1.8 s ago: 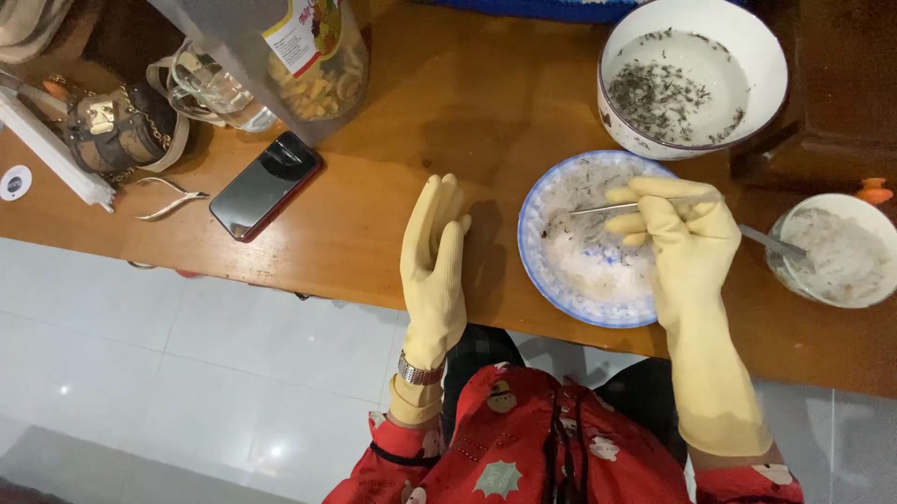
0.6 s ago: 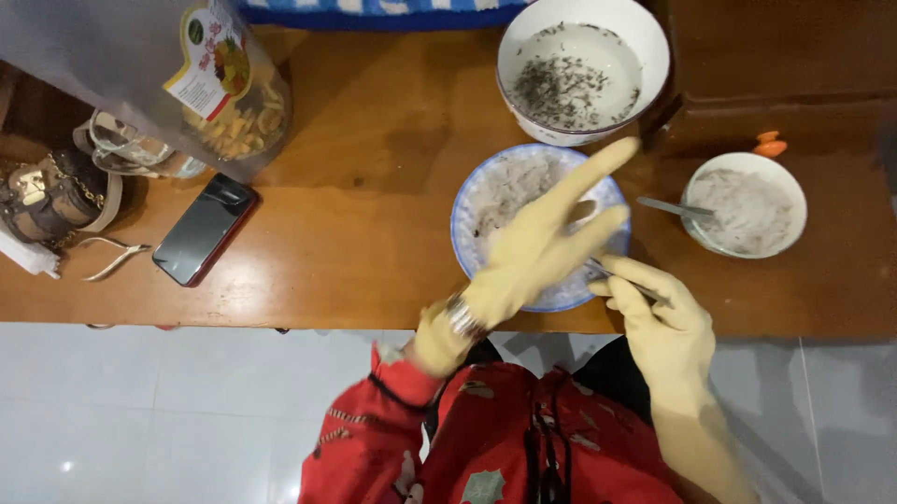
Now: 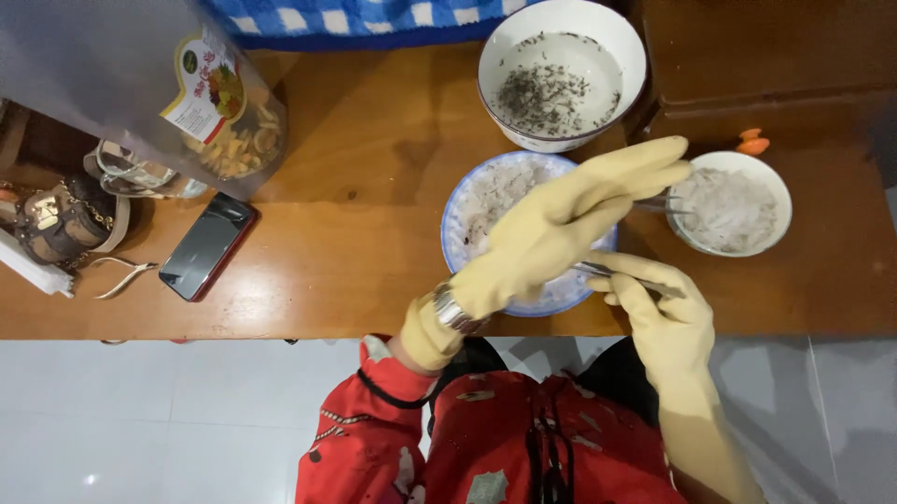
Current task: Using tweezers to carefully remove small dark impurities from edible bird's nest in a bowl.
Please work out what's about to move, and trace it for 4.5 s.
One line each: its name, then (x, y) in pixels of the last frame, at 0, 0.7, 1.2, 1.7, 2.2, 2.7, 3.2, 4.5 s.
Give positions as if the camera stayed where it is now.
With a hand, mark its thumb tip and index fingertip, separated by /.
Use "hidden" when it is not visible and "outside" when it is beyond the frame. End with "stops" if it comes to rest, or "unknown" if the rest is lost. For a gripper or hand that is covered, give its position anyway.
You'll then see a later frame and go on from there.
metal tweezers: (625, 279) (574, 255) (545, 250) (555, 254) (594, 211) (581, 198) (596, 191) (599, 252)
metal tweezers: (656, 206) (438, 262) (469, 252) (443, 249) (444, 256) (444, 258) (437, 255) (477, 249)
left hand: (621, 210)/(675, 149) (403, 270)/(424, 214) (472, 224)/(486, 172) (421, 232)/(442, 219) (423, 249)/(435, 231) (424, 251)/(435, 231) (410, 246)/(419, 226) (461, 241)/(476, 225)
right hand: (619, 271)/(605, 264) (577, 253)/(556, 243) (538, 247)/(530, 243) (552, 255)/(533, 247) (597, 206)/(578, 198) (585, 189)/(575, 183) (604, 185)/(591, 175) (600, 241)/(587, 239)

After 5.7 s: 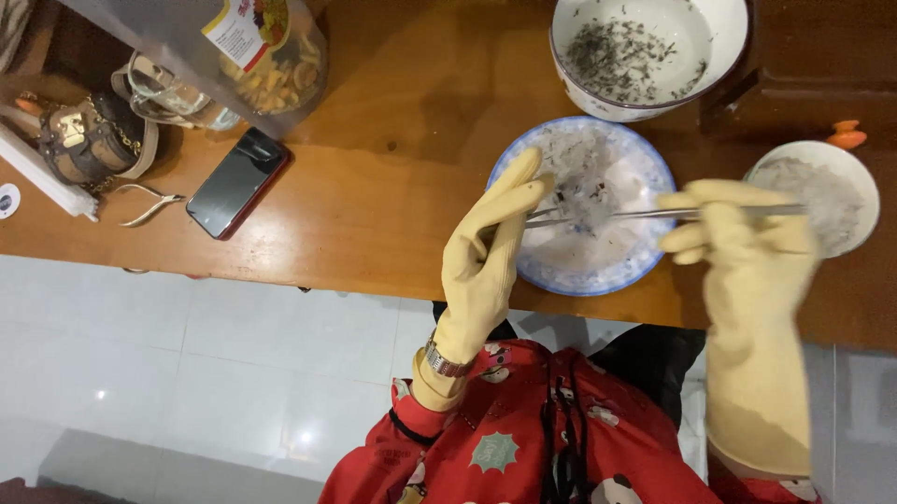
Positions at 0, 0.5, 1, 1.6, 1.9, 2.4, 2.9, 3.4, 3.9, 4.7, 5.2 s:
metal tweezers: (698, 213) (642, 239) (625, 241) (629, 242) (623, 242) (624, 243) (630, 246) (637, 250) (630, 251) (647, 253) (647, 253)
metal tweezers: (527, 221) (489, 241) (500, 245) (499, 244) (498, 242) (494, 244) (492, 244) (510, 247) stops
left hand: (515, 214)/(539, 192) (479, 234)/(494, 210) (495, 237)/(517, 217) (492, 234)/(510, 215) (492, 233)/(512, 214) (488, 234)/(507, 214) (486, 237)/(502, 214) (504, 233)/(526, 215) (499, 232)/(522, 212) (493, 237)/(514, 216) (499, 238)/(521, 220)
right hand: (709, 201)/(696, 188) (646, 227)/(632, 225) (628, 234)/(616, 229) (640, 234)/(621, 232) (634, 231)/(617, 233) (631, 230)/(614, 235) (634, 238)/(620, 238) (641, 238)/(623, 243) (637, 241)/(619, 242) (652, 240)/(634, 241) (655, 245)/(633, 245)

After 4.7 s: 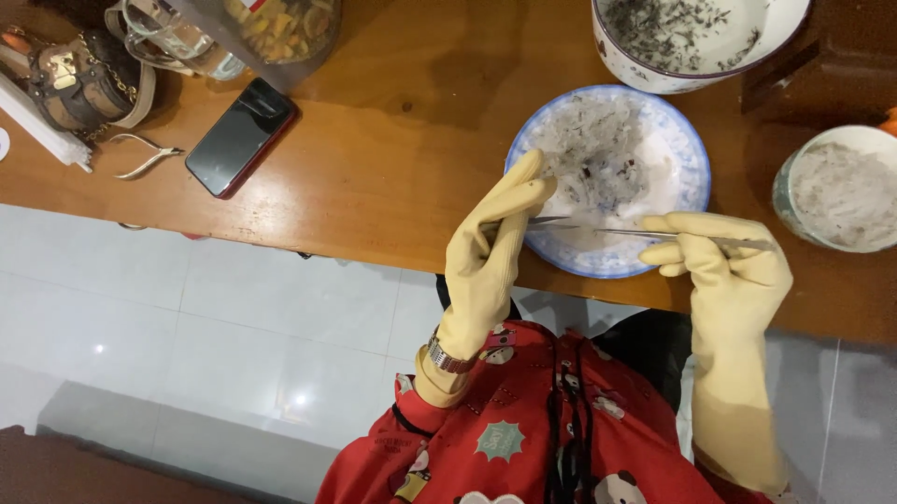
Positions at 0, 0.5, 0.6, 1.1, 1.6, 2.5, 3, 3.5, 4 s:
metal tweezers: (680, 237) (680, 238) (685, 239) (679, 239) (683, 237) (686, 246) (693, 243) (707, 245) (715, 244)
metal tweezers: (527, 223) (532, 224) (533, 223) (530, 224) (539, 226) (550, 229) (550, 229) (550, 225) (564, 219)
left hand: (519, 210)/(544, 188) (526, 211)/(553, 192) (527, 210)/(553, 191) (521, 212)/(549, 192) (535, 213)/(559, 195) (547, 214)/(573, 199) (544, 216)/(570, 200) (543, 215)/(568, 197) (559, 211)/(583, 192)
right hand: (687, 223)/(666, 223) (691, 229)/(665, 227) (693, 229)/(662, 226) (687, 236)/(664, 227) (694, 233)/(671, 218) (691, 238)/(673, 228) (701, 237)/(681, 227) (714, 235)/(701, 225) (720, 234)/(707, 227)

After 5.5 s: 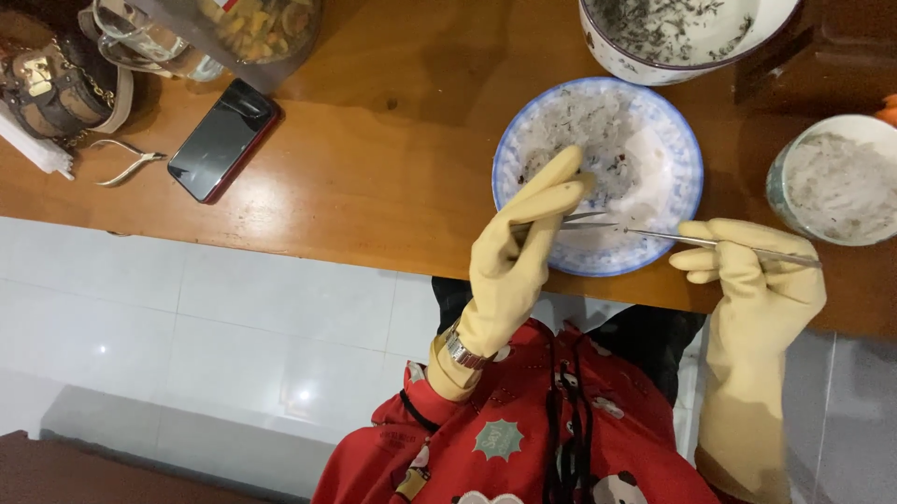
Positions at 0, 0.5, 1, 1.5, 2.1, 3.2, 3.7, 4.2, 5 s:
metal tweezers: (719, 245) (734, 251) (742, 256) (743, 254) (751, 256) (766, 255) (763, 259) (764, 265) (770, 268)
metal tweezers: (559, 223) (573, 228) (576, 230) (577, 231) (599, 238) (616, 242) (612, 237) (624, 241) (608, 249)
left hand: (554, 213)/(576, 195) (569, 221)/(592, 203) (568, 223)/(594, 208) (570, 227)/(596, 207) (588, 239)/(621, 216) (604, 244)/(639, 226) (597, 239)/(635, 219) (614, 240)/(649, 221) (597, 244)/(628, 228)
right hand: (722, 239)/(713, 223) (740, 238)/(727, 226) (749, 243)/(734, 232) (750, 242)/(736, 231) (753, 259)/(748, 232) (767, 252)/(761, 231) (770, 262)/(760, 237) (768, 277)/(758, 241) (779, 256)/(762, 241)

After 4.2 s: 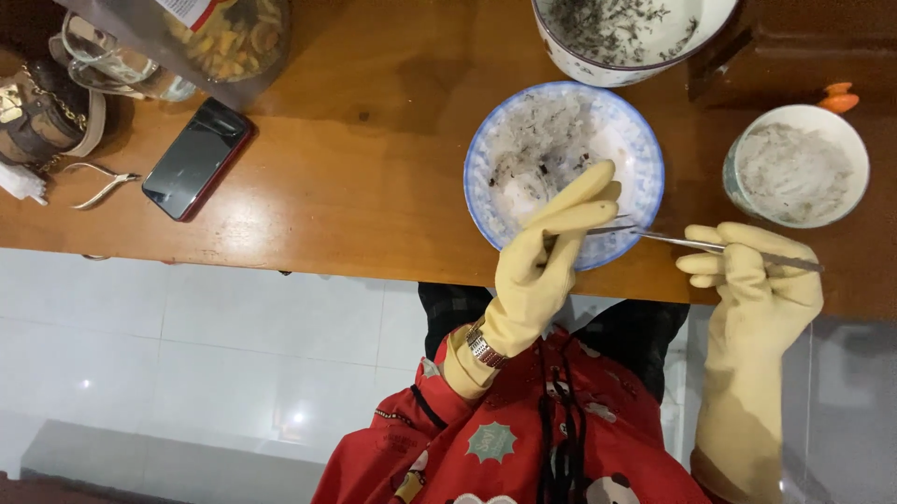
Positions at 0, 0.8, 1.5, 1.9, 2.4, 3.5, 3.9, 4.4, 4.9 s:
metal tweezers: (727, 251) (732, 252) (719, 240) (717, 238) (722, 235) (732, 247) (717, 243) (712, 249) (700, 238)
metal tweezers: (587, 232) (573, 240) (567, 235) (566, 234) (572, 233) (559, 239) (564, 252) (540, 240) (543, 252)
left hand: (579, 232)/(609, 211) (562, 237)/(589, 219) (557, 234)/(583, 220) (556, 232)/(582, 218) (563, 229)/(588, 212) (550, 241)/(576, 222) (557, 257)/(580, 240) (531, 236)/(552, 218) (544, 248)/(571, 230)
right hand: (732, 262)/(719, 227) (739, 240)/(723, 227) (725, 231)/(712, 217) (724, 222)/(711, 219) (727, 238)/(717, 215) (743, 252)/(729, 232) (726, 248)/(709, 225) (720, 241)/(710, 229) (709, 233)/(702, 218)

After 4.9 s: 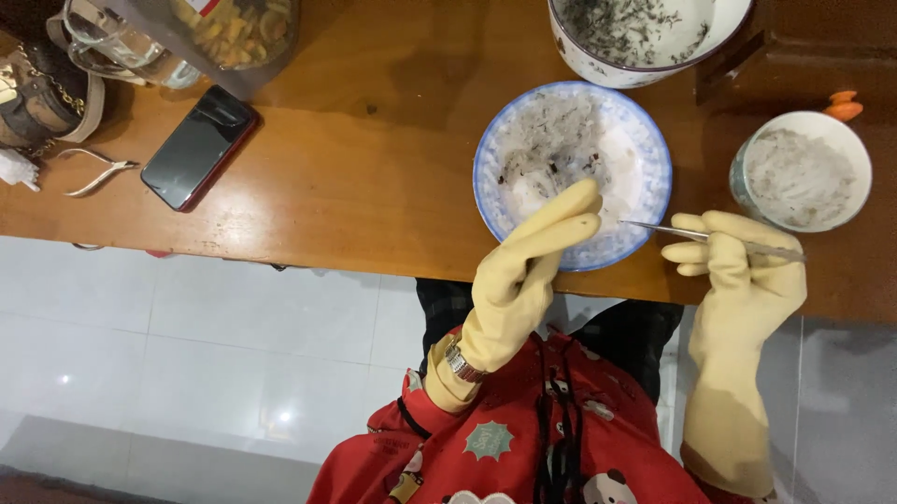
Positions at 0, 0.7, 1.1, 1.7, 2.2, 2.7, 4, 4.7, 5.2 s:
metal tweezers: (709, 238) (721, 228) (730, 224) (752, 232) (750, 238) (768, 245) (725, 6) (704, 217) (705, 225)
metal tweezers: (561, 246) (612, 226) (592, 222) (630, 241) (629, 231) (620, 235) (515, 208) (481, 196) (485, 197)
left hand: (561, 243)/(591, 225) (596, 250)/(680, 197) (590, 212)/(630, 217) (637, 234)/(702, 246) (635, 235)/(691, 242) (612, 239)/(665, 234) (506, 207)/(514, 199) (466, 190)/(453, 171) (470, 190)/(458, 164)
right hand: (718, 233)/(711, 219) (727, 216)/(709, 208) (743, 216)/(723, 204) (760, 223)/(737, 212) (756, 233)/(741, 215) (773, 242)/(764, 228) (718, 2)/outside (706, 206)/(693, 195) (708, 229)/(696, 201)

